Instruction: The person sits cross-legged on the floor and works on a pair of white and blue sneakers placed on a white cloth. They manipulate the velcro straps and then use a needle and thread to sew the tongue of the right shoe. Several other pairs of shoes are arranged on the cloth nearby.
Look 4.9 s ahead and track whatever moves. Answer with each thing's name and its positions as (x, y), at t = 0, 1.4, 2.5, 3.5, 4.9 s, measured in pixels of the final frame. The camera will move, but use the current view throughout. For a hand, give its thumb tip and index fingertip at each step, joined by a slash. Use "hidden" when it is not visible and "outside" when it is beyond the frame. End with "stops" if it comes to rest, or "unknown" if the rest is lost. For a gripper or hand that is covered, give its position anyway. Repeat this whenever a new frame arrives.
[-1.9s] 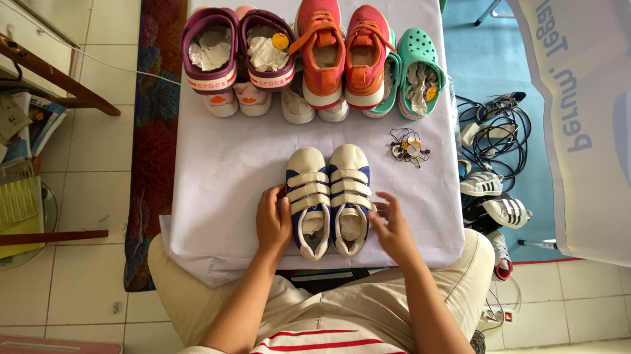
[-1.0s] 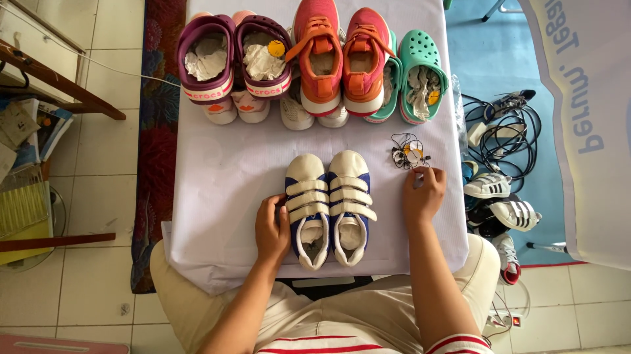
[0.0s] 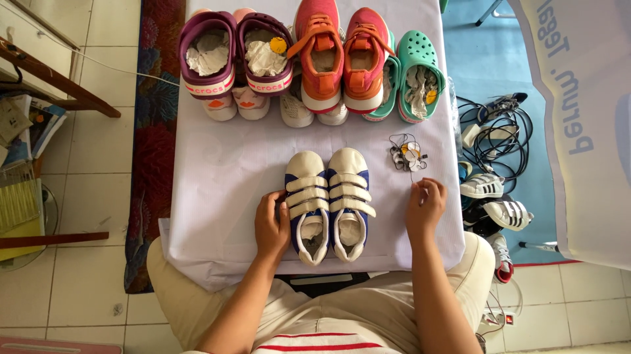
round yellow tag on a black string: (411, 165) (404, 167) (404, 163) (462, 133) (349, 225)
bunch of yellow and white tags with black strings: (407, 153) (401, 181) stops
left hand: (282, 203)/(285, 192) (282, 204)/(284, 194) (282, 203)/(284, 193) (283, 203)/(285, 193) (343, 220)/(345, 227)
right hand: (416, 185)/(418, 186) (479, 158)/(476, 160) (423, 176)/(418, 176) (464, 136)/(467, 136) (384, 215)/(384, 209)

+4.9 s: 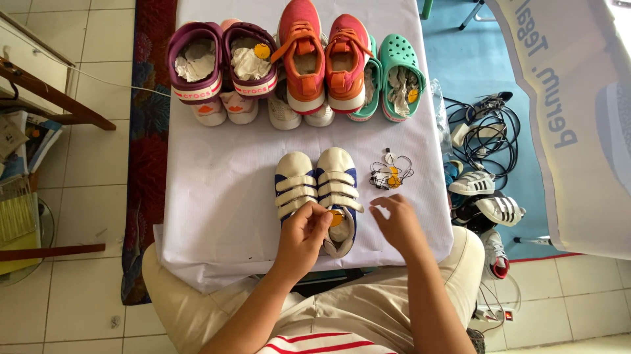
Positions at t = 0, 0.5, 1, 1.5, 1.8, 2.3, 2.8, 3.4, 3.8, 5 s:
round yellow tag on a black string: (335, 219) (334, 217) (342, 215) (340, 227) (344, 228) (361, 217) (356, 220) (361, 214) (369, 208) (341, 220)
bunch of yellow and white tags with black strings: (390, 173) (403, 153) stops
left hand: (329, 214)/(331, 222) (327, 212)/(331, 221) (336, 209)/(338, 217) (333, 223)/(333, 233) (339, 229)/(339, 237) (315, 222)/(316, 225) (283, 210)/(280, 218) (287, 203)/(281, 218) (301, 199)/(294, 211) (315, 205)/(302, 214)
right hand: (372, 211)/(372, 206) (381, 177)/(386, 161) (349, 223)/(350, 218) (380, 209)/(376, 214) (351, 232)/(349, 233) (369, 218)/(367, 216) (362, 217)/(360, 220) (371, 217)/(371, 219) (376, 216)/(375, 217) (358, 218)/(360, 225)

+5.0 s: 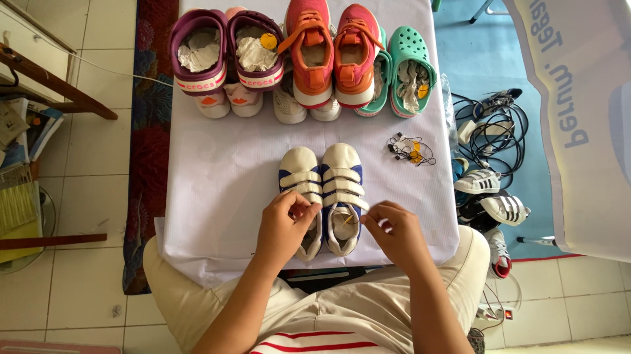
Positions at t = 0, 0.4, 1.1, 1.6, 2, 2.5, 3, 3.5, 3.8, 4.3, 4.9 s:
round yellow tag on a black string: (346, 219) (342, 219) (343, 220) (340, 218) (337, 221) (341, 232) stops
left hand: (320, 204)/(306, 212) (329, 206)/(316, 215) (323, 202)/(313, 206) (321, 204)/(309, 207) (317, 207)/(307, 210) (319, 216)/(308, 217) (325, 205)/(314, 207) (341, 206)/(340, 205) (345, 211)/(345, 207) (341, 203)/(339, 205) (341, 207)/(342, 208)
right hand: (363, 218)/(365, 225) (360, 212)/(362, 222) (362, 218)/(363, 216) (360, 230)/(357, 215) (363, 228)/(358, 217) (363, 239)/(362, 236) (355, 215)/(354, 209) (347, 217)/(346, 208) (347, 218)/(346, 211) (349, 215)/(350, 209) (350, 212)/(348, 211)

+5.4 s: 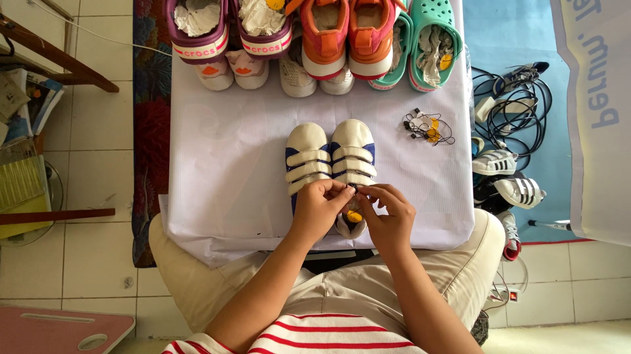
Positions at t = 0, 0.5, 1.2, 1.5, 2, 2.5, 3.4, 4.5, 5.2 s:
left hand: (351, 189)/(352, 191) (341, 175)/(342, 172) (347, 174)/(349, 171) (348, 175)/(349, 172) (348, 174)/(349, 172) (347, 175)/(349, 175) (348, 176)/(350, 173) (347, 174)/(349, 171) (345, 166)/(342, 175)
right hand: (359, 193)/(360, 192) (360, 197)/(362, 195) (355, 191)/(359, 193) (355, 189)/(365, 190) (354, 188)/(361, 177) (353, 186)/(361, 179) (360, 190)/(362, 191) (332, 211)/(350, 187) (355, 196)/(359, 182)

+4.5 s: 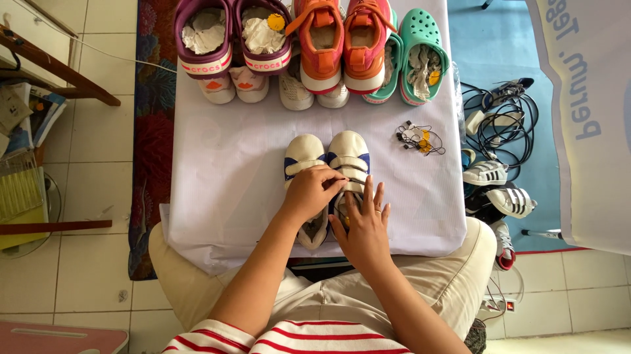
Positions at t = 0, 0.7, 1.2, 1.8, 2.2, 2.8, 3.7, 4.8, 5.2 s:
round yellow tag on a black string: (347, 219) (345, 221) (344, 221) (344, 220) (344, 220) (344, 219) (346, 215) (352, 203) (348, 199)
left hand: (343, 181)/(345, 179) (341, 175)/(339, 184) (354, 178)/(346, 183) (346, 173)/(343, 185) (355, 176)/(349, 183) (356, 183)/(345, 180) (346, 182)/(342, 182) (333, 163)/(334, 162) (327, 165)/(328, 165)
right hand: (329, 218)/(346, 195) (351, 204)/(354, 190) (351, 204)/(355, 194) (354, 205)/(355, 194) (354, 205)/(355, 195) (353, 206)/(355, 194) (349, 184)/(354, 178) (356, 168)/(360, 168) (368, 187)/(368, 185)

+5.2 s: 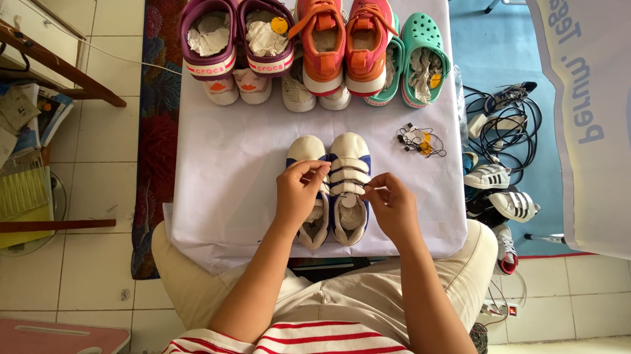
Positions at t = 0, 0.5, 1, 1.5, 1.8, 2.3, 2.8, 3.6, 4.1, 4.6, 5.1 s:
left hand: (329, 167)/(329, 167) (350, 206)/(346, 209) (344, 197)/(341, 203) (342, 206)/(341, 206) (336, 208)/(336, 209) (336, 201)/(340, 199) (334, 198)/(338, 194) (324, 185)/(327, 183) (335, 180)/(337, 177) (352, 185)/(352, 174) (356, 191)/(351, 181)
right hand: (369, 189)/(369, 187) (372, 186)/(373, 185) (374, 185)/(373, 183) (372, 184)/(371, 183) (374, 185)/(374, 185) (361, 192)/(362, 191) (350, 200)/(348, 197) (339, 200)/(339, 194) (360, 182)/(360, 180) (354, 185)/(352, 184) (357, 188)/(355, 187)

